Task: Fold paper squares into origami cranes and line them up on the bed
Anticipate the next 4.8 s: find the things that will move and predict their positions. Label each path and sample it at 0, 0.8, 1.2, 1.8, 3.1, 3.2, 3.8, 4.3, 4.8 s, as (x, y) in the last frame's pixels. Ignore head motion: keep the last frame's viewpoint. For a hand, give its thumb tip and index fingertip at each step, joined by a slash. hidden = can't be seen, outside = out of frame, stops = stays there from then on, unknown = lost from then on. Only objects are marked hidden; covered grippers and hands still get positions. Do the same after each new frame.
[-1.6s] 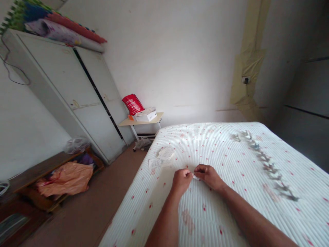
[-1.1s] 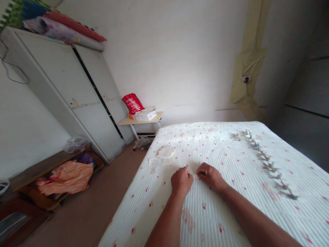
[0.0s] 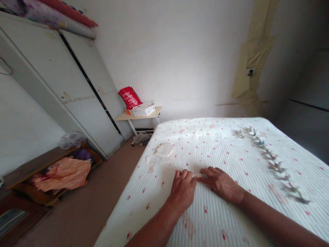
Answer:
left hand: (194, 183)/(195, 184) (194, 183)/(196, 182) (194, 183)/(196, 182) (195, 183)/(197, 183) (194, 183)/(196, 185) (192, 183)/(194, 185) (190, 176)/(190, 174) (187, 177)/(189, 176) (190, 174)/(189, 173)
right hand: (205, 183)/(197, 180) (206, 173)/(203, 175) (203, 175)/(201, 177) (199, 170)/(197, 170) (201, 174)/(198, 175) stops

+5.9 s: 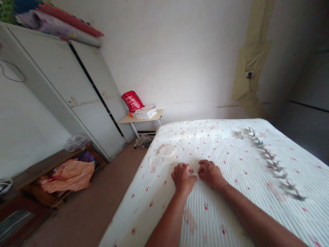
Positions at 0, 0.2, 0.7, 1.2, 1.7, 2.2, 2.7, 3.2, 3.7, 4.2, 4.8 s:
left hand: (194, 177)/(192, 172) (191, 177)/(191, 172) (188, 172)/(188, 171) (189, 174)/(189, 171) (192, 174)/(190, 172) (191, 174)/(191, 173) (189, 173)/(190, 173) (188, 174)/(190, 173) (188, 175)/(190, 173) (193, 176)/(192, 174) (189, 175)/(191, 174)

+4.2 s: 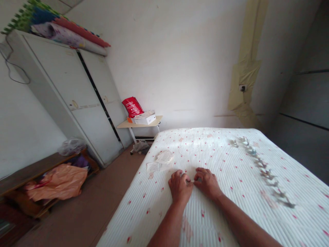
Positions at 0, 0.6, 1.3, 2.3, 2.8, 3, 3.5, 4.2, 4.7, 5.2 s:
right hand: (197, 181)/(196, 181) (201, 181)/(197, 182) (206, 184)/(198, 177) (203, 184)/(199, 183) (199, 183)/(196, 181) (199, 180)/(196, 179) (198, 180)/(195, 178) (196, 180)/(196, 173) (197, 178)/(199, 177) (201, 181)/(199, 184)

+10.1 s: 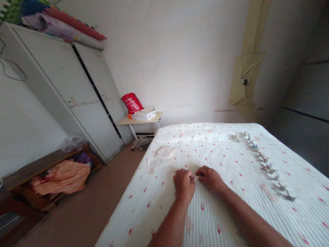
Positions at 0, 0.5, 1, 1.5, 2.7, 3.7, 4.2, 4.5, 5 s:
left hand: (190, 179)/(193, 179) (198, 185)/(195, 182) (200, 185)/(196, 183) (198, 185)/(196, 183) (195, 184)/(198, 182) (195, 182)/(198, 183) stops
right hand: (202, 178)/(197, 177) (203, 178)/(198, 181) (205, 179)/(197, 180) (204, 177)/(195, 179) (206, 181)/(199, 181) stops

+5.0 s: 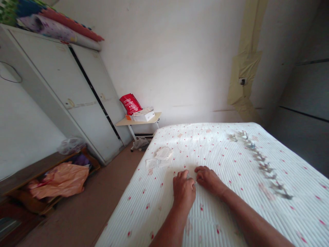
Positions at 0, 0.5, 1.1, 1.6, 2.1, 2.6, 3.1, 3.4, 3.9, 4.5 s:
left hand: (192, 184)/(195, 185) (191, 186)/(197, 184) (194, 185)/(196, 188) (194, 186)/(197, 187) (194, 185)/(196, 187) (193, 185)/(196, 188) (193, 187)/(198, 186) (191, 186)/(196, 183) (192, 180)/(192, 179) (191, 178)/(191, 179)

